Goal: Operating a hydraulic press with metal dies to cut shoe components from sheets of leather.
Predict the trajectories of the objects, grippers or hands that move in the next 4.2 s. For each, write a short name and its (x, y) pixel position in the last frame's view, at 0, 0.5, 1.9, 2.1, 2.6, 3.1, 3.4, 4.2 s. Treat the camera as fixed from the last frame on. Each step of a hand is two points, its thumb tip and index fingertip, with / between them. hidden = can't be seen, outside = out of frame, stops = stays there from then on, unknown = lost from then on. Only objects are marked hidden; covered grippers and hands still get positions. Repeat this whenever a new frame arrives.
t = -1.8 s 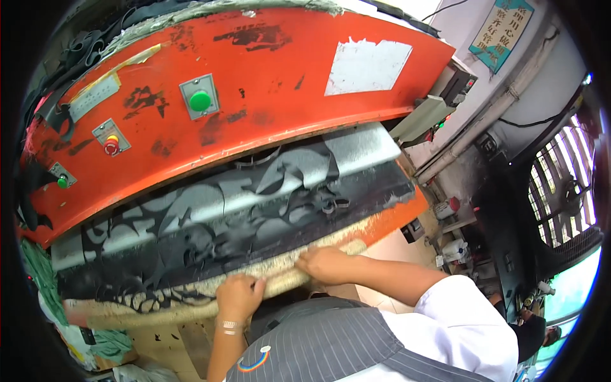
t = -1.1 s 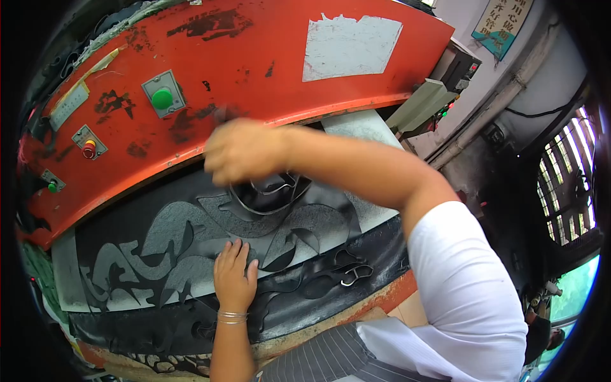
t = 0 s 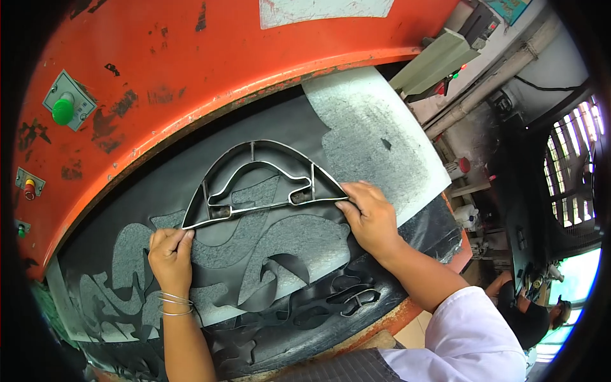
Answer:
large arch-shaped metal die: (262, 183) (262, 184) (266, 185) (254, 189) hidden hidden hidden (238, 173)
black leather sheet with cut-outs: (229, 239) (229, 239) (209, 249) (209, 249) (188, 221) stops
white cutting board: (263, 215) (263, 215) (265, 224) (240, 234) (210, 248) stops
left hand: (190, 235)/(185, 232) (197, 251)/(189, 235) (187, 245)/(179, 228) (194, 248)/(186, 232) (58, 318)/(61, 310) (195, 371)/(197, 370) (268, 380)/(264, 377) (274, 378)/(268, 380)
right hand: (340, 203)/(343, 185) (348, 203)/(351, 187) (357, 206)/(362, 166) (356, 205)/(356, 169) (148, 338)/(152, 298) (261, 381)/(260, 365) (302, 370)/(294, 363) (269, 191)/(289, 146)

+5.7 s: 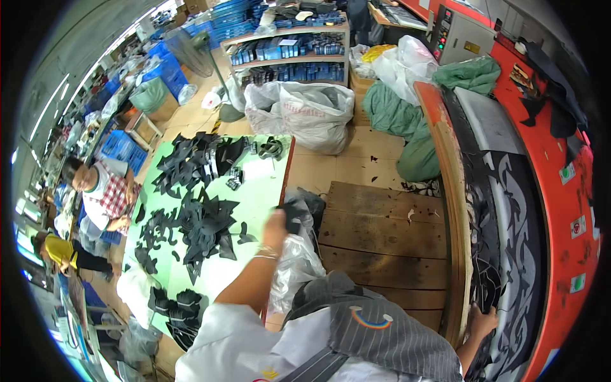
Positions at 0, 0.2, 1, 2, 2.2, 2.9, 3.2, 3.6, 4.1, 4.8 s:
large arch-shaped metal die: (487, 285) (457, 251) (481, 255) stops
small curved metal die: hidden hidden (474, 346) (517, 270) (516, 271) (514, 275) (514, 275) (514, 275) (514, 275) (502, 170)
left hand: (278, 217)/(278, 214) (240, 198)/(240, 191) (467, 189)/(466, 191) (510, 260)/(513, 258) (511, 261)/(512, 259) (531, 180)/(527, 180) (528, 149)/(520, 147) (463, 205)/(457, 201) (458, 204)/(454, 199) (476, 132)/(484, 127)
right hand: (471, 307)/(489, 306) (451, 271)/(465, 271) (468, 344)/(477, 345) (507, 280)/(519, 276) (508, 280)/(519, 276) (520, 281)/(532, 287) (547, 271)/(547, 279) (457, 286)/(463, 293) (501, 282)/(510, 283) (506, 180)/(507, 171)

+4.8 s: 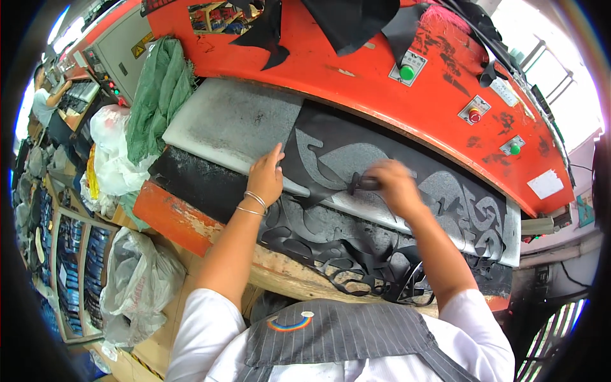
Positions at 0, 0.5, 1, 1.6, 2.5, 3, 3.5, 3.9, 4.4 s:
small curved metal die: (368, 182) (295, 167) (292, 159) hidden hidden (291, 141) (449, 215) hidden hidden
white cutting board: (348, 162) (348, 162) (359, 178) (375, 179) stops
left hand: (281, 169)/(283, 149) (282, 176)/(277, 148) (278, 170)/(274, 143) (423, 131)/(404, 141) (296, 270)/(287, 271) (277, 272)/(270, 271) (336, 227)/(345, 204) (284, 226)/(274, 202) (233, 181)/(227, 184)
right hand: (384, 186)/(376, 175) (306, 190)/(301, 158) (304, 183)/(315, 150) (535, 176)/(544, 185) (278, 151)/(297, 145) (281, 158)/(291, 147) (441, 220)/(453, 206) (479, 272)/(486, 268) (490, 278)/(500, 266)

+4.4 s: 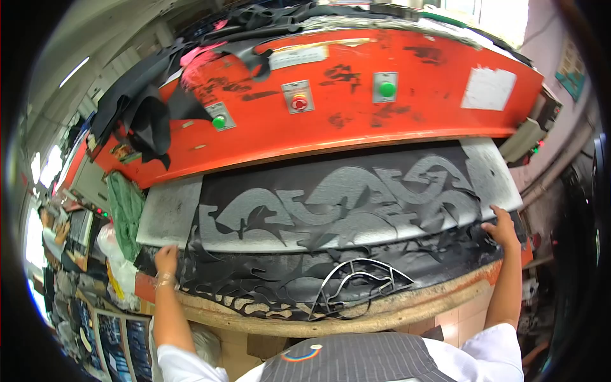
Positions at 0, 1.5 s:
left hand: (169, 246)/(169, 250) (186, 194)/(177, 202)
right hand: (481, 228)/(487, 205) (463, 177)/(471, 181)

